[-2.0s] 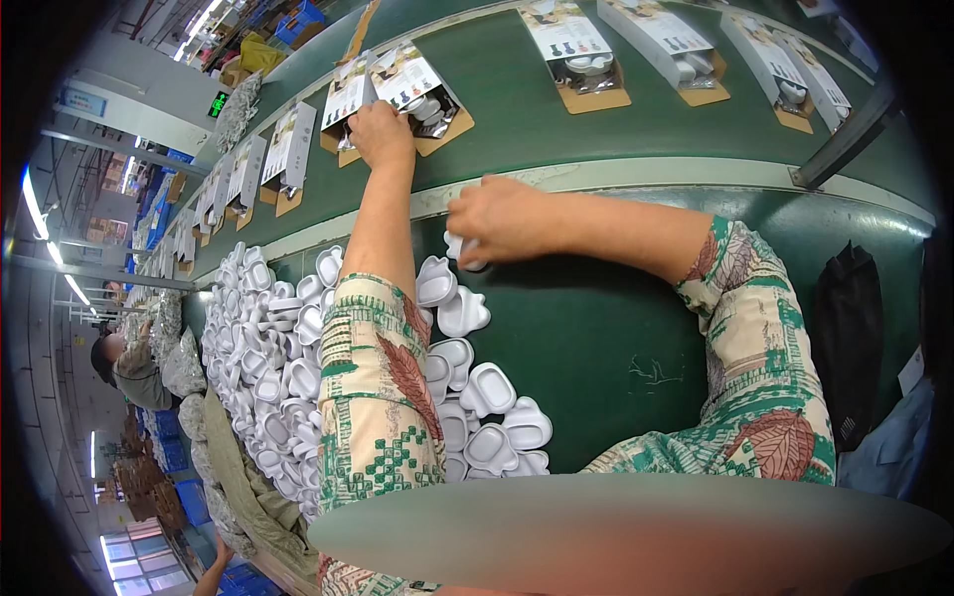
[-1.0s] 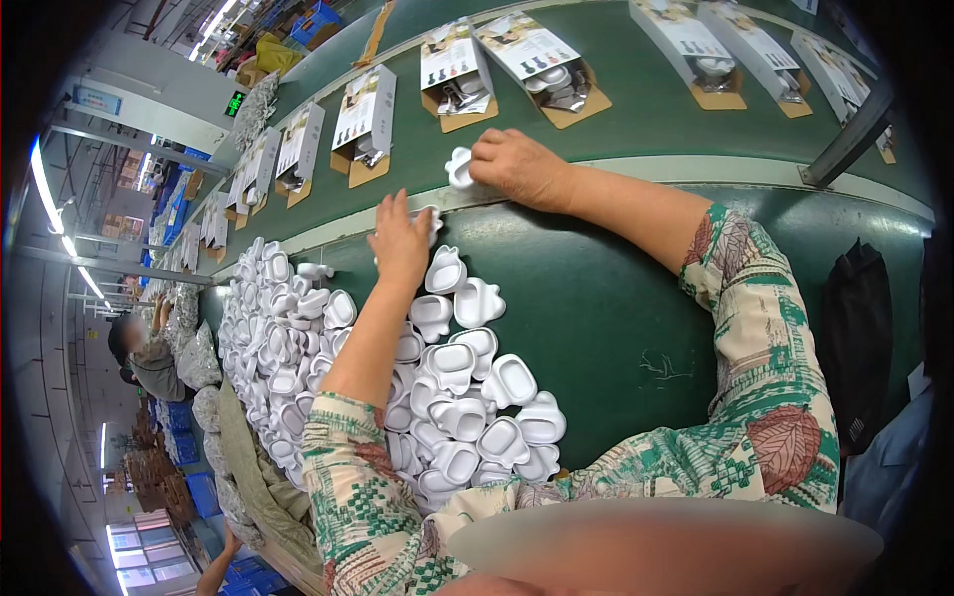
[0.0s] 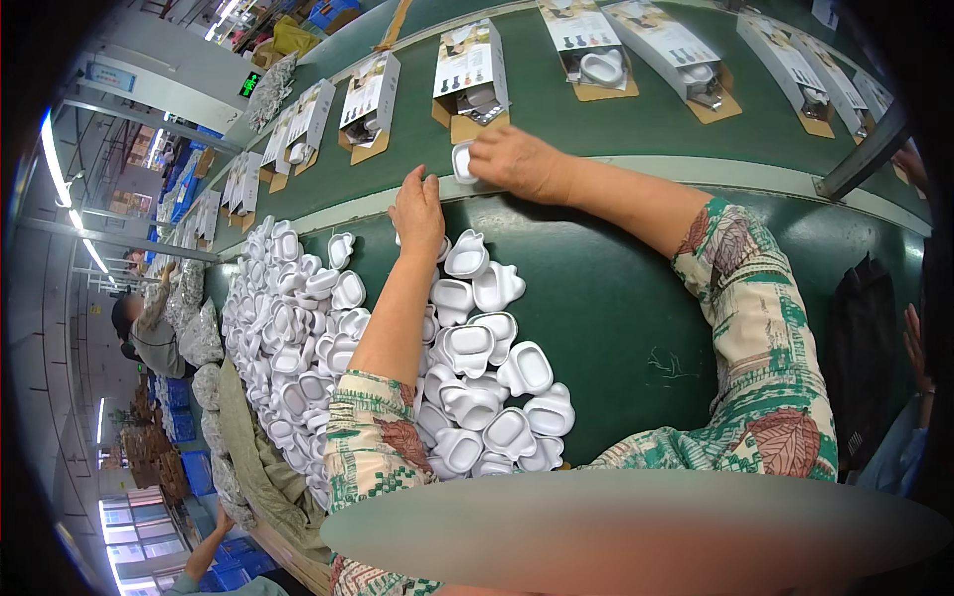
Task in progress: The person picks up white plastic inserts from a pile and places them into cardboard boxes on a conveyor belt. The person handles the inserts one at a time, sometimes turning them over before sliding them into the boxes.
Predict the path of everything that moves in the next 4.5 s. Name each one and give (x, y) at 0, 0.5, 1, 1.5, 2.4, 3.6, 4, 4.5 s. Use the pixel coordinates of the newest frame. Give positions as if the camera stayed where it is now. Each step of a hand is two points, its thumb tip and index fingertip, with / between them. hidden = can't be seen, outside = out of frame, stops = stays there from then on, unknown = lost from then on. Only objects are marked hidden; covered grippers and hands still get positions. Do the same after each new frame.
white plastic insert: (467, 255) (467, 255) (470, 240) (484, 168) (606, 63) hidden hidden hidden
white plastic insert: hidden hidden hidden hidden (432, 204) (431, 194) (539, 57) (612, 56)
left hand: (430, 177)/(422, 167) (421, 179)/(415, 169) (323, 237)/(306, 230) (361, 237)/(350, 238) (416, 227)/(399, 199) (440, 213)/(421, 183) stops
right hand: (488, 177)/(482, 172) (519, 91)/(515, 84) (474, 244)/(476, 226) (507, 184)/(502, 179) (472, 186)/(460, 182) (462, 205)/(456, 195) (558, 62)/(554, 57) (515, 239)/(509, 232)

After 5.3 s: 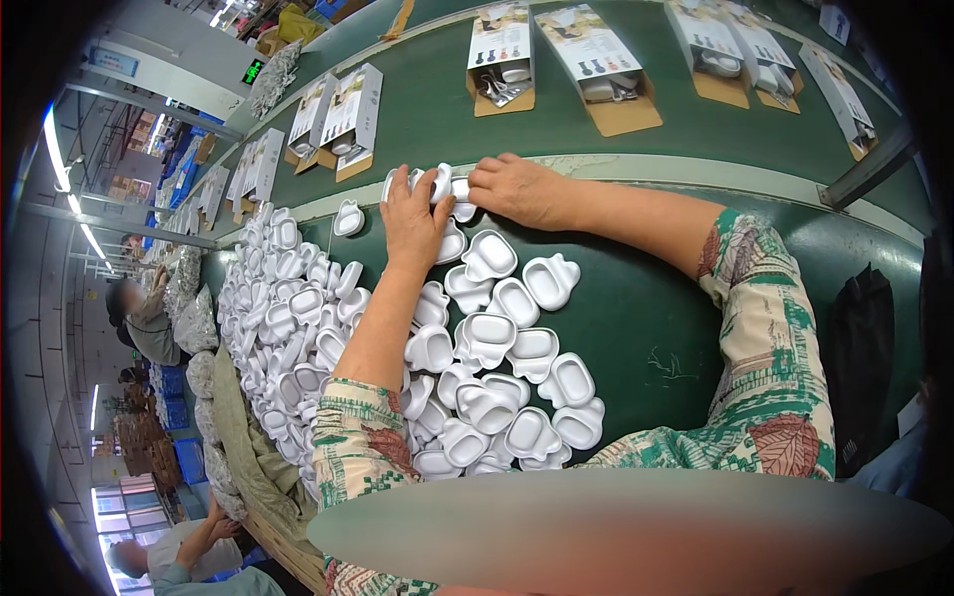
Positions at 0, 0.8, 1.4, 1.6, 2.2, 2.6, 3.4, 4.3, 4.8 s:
white plastic insert: (440, 182) (452, 183) (460, 181) (475, 138) (584, 93) (619, 98) (619, 98) hidden hidden
white plastic insert: (395, 183) (407, 178) (436, 159) (432, 159) (447, 162) (447, 162) (477, 169) (599, 100) hidden
white plastic insert: (489, 255) (489, 255) (489, 255) (489, 255) (489, 255) (489, 255) (489, 255) (546, 261) (550, 194)
left hand: (450, 200)/(432, 172) (463, 205)/(444, 169) (473, 210)/(446, 158) (455, 202)/(436, 174) (449, 199)/(434, 176) (448, 202)/(438, 183) (461, 203)/(454, 178) (578, 114)/(573, 106) (512, 235)/(512, 200)
right hand: (489, 205)/(484, 198) (565, 80)/(557, 71) (483, 205)/(481, 196) (502, 145)/(500, 133) (556, 138)/(554, 131) (546, 140)/(542, 137) (593, 53)/(595, 49) (558, 301)/(555, 283) (561, 224)/(557, 214)

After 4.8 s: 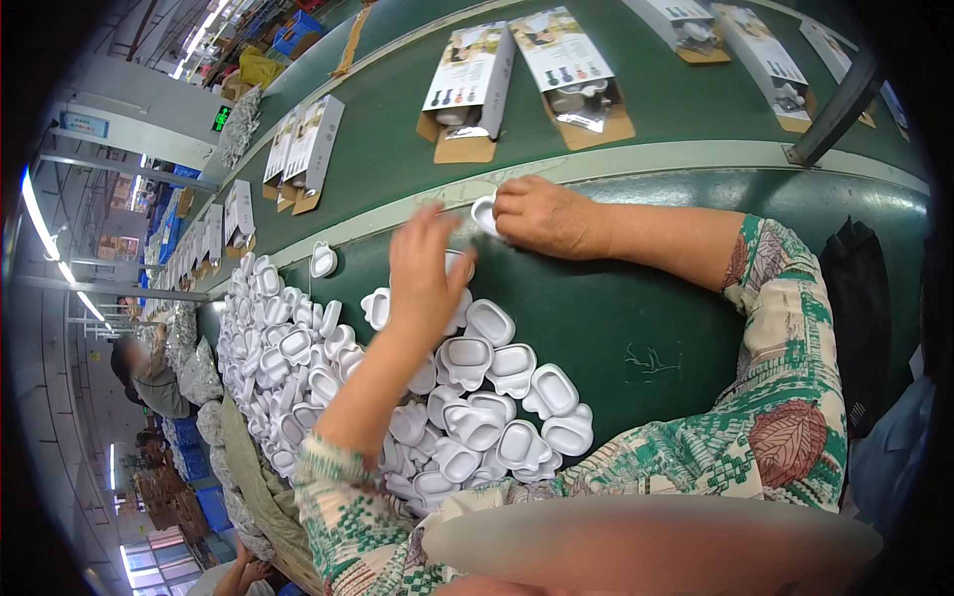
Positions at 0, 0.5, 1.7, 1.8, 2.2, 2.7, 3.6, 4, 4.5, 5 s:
white plastic insert: hidden (443, 236) (427, 145) (430, 135) hidden hidden hidden hidden hidden hidden
white plastic insert: hidden hidden (458, 215) (458, 215) (458, 215) (454, 168) hidden hidden hidden hidden
white plastic insert: hidden hidden (493, 244) (493, 244) (493, 244) (493, 244) (493, 244) (485, 251) (540, 96) (592, 94)
white plastic insert: hidden hidden (548, 369) (546, 369) (516, 322) (511, 319) (515, 309) (513, 302) (370, 170) (401, 130)
left hand: (465, 257)/(458, 223) (507, 315)/(501, 261) (516, 347)/(508, 295) (534, 374)/(534, 319) (502, 328)/(500, 281) (493, 324)/(491, 281) (514, 362)/(530, 326) (500, 337)/(504, 324) (371, 187)/(365, 180) (385, 136)/(372, 130)
right hand: (513, 237)/(508, 227) (519, 103)/(516, 97) (456, 158)/(449, 152) (456, 149)/(449, 141) (482, 107)/(471, 101) (477, 174)/(469, 164) (569, 34)/(573, 31) (513, 265)/(500, 256) (565, 99)/(561, 94) (502, 201)/(493, 197)

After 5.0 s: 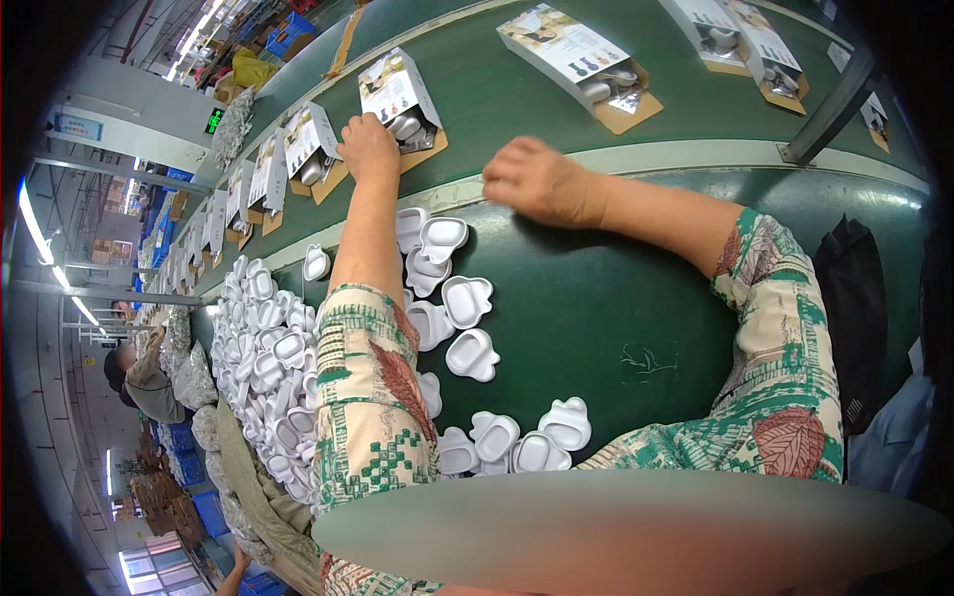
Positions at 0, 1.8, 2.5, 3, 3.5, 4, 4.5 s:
white plastic insert: hidden (397, 204) (438, 109) hidden hidden hidden hidden
white plastic insert: hidden (460, 249) (460, 249) (449, 187) hidden hidden hidden
white plastic insert: hidden (392, 254) (392, 254) (392, 254) (392, 254) (387, 254) (399, 130)
left hand: (387, 132)/(373, 126) (463, 297)/(446, 252) (464, 297)/(442, 254) (458, 294)/(426, 253) (443, 289)/(406, 258) (438, 286)/(400, 258) (432, 288)/(393, 260)
right hand: (508, 198)/(498, 193) (421, 195)/(408, 191) (447, 118)/(439, 106) (473, 204)/(471, 195) (470, 79)/(463, 74) (440, 237)/(432, 227) (431, 125)/(426, 121)

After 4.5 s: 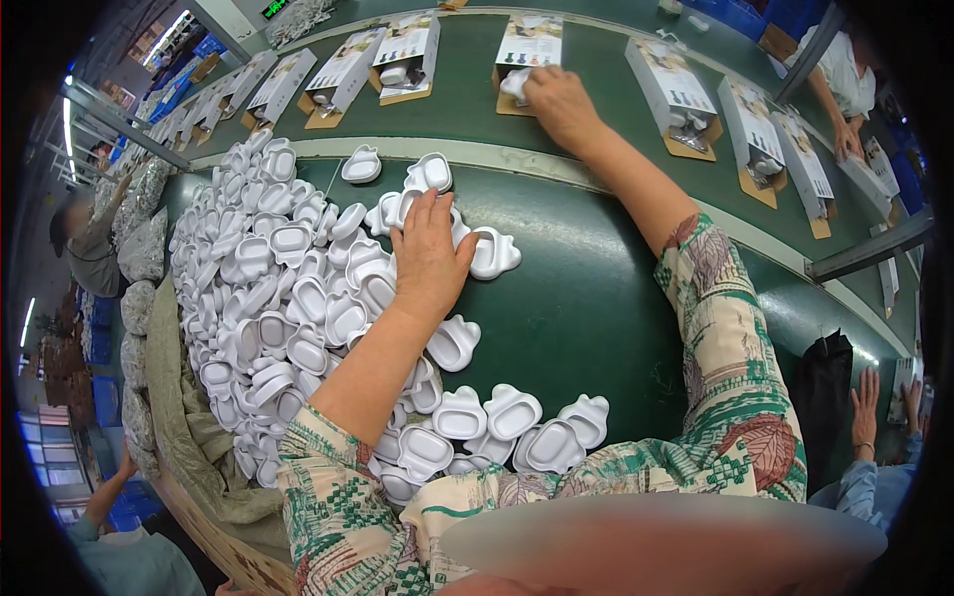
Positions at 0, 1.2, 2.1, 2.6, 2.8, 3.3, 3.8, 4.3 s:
white plastic insert: (516, 85) (673, 113) hidden hidden hidden hidden hidden hidden
white plastic insert: (428, 173) (514, 81) (634, 98) hidden hidden hidden hidden hidden
white plastic insert: hidden (457, 185) (505, 120) hidden hidden hidden hidden hidden
white plastic insert: hidden (479, 188) (479, 188) (479, 188) (475, 186) (521, 105) hidden hidden
white plastic insert: hidden (471, 227) (467, 224) (464, 229) (466, 229) (466, 234) (466, 234) (482, 179)
white plastic insert: (492, 253) (492, 253) (492, 253) (492, 253) (492, 253) (492, 253) (492, 253) (534, 234)
left hand: (471, 240)/(446, 197) (465, 240)/(456, 201) (464, 239)/(454, 203) (459, 238)/(447, 212) (464, 236)/(452, 211) (464, 239)/(457, 212) (465, 244)/(460, 218) (481, 186)/(477, 164)
right hand: (533, 97)/(529, 91) (528, 90)/(522, 85) (523, 140)/(514, 131) (501, 196)/(490, 171) (494, 211)/(486, 202) (533, 120)/(527, 115) (514, 265)/(510, 236) (515, 261)/(522, 237)

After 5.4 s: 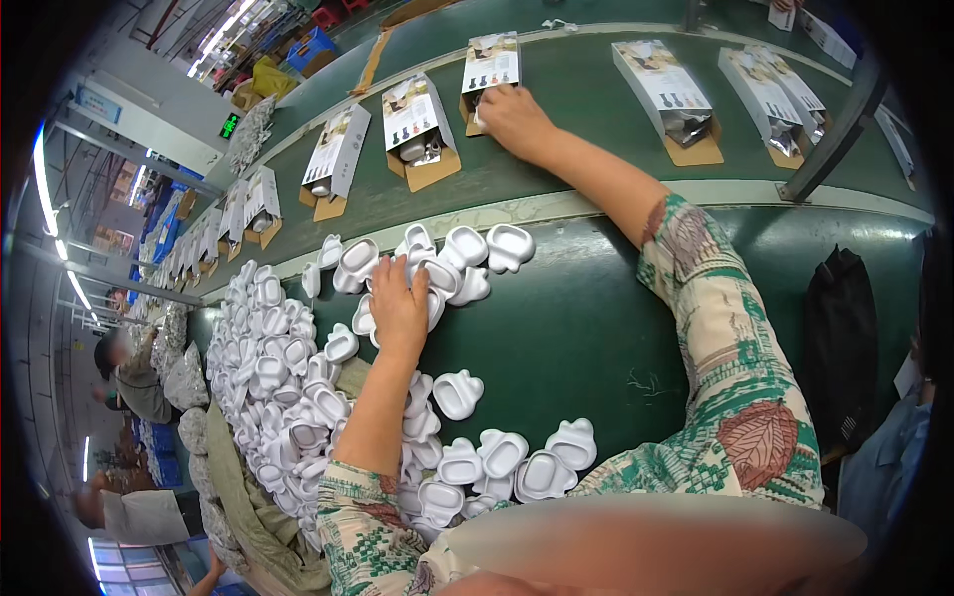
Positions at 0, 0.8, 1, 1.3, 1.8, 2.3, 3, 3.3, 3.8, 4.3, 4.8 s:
white plastic insert: (481, 116) (599, 85) (599, 85) (599, 85) (599, 85) (599, 85) hidden hidden hidden hidden hidden
white plastic insert: (510, 246) (514, 177) (524, 117) (563, 116) (563, 116) hidden hidden hidden hidden hidden hidden
white plastic insert: (465, 246) (465, 246) (465, 246) (476, 198) (461, 160) (517, 125) (517, 125) (517, 125) hidden hidden hidden
white plastic insert: hidden (426, 228) (426, 228) (426, 228) (426, 228) (427, 225) (468, 183) (496, 133) (524, 124) hidden hidden
white plastic insert: hidden hidden hidden hidden hidden hidden (448, 216) (465, 216) (465, 216) (462, 204) (501, 131)
left hand: (422, 273)/(401, 259) (438, 264)/(413, 244) (439, 265)/(413, 245) (437, 267)/(412, 247) (438, 268)/(412, 247) (441, 265)/(417, 244) (444, 269)/(423, 238) (449, 265)/(431, 237) (411, 267)/(387, 246) (449, 266)/(427, 237) (451, 269)/(431, 241)
right hand: (487, 124)/(486, 117) (534, 197)/(534, 179) (532, 118)/(532, 108) (502, 198)/(493, 192) (478, 172)/(475, 160) (460, 222)/(437, 216) (480, 196)/(476, 188) (508, 143)/(506, 139) (478, 193)/(472, 173) (491, 212)/(492, 204) (528, 131)/(520, 128)

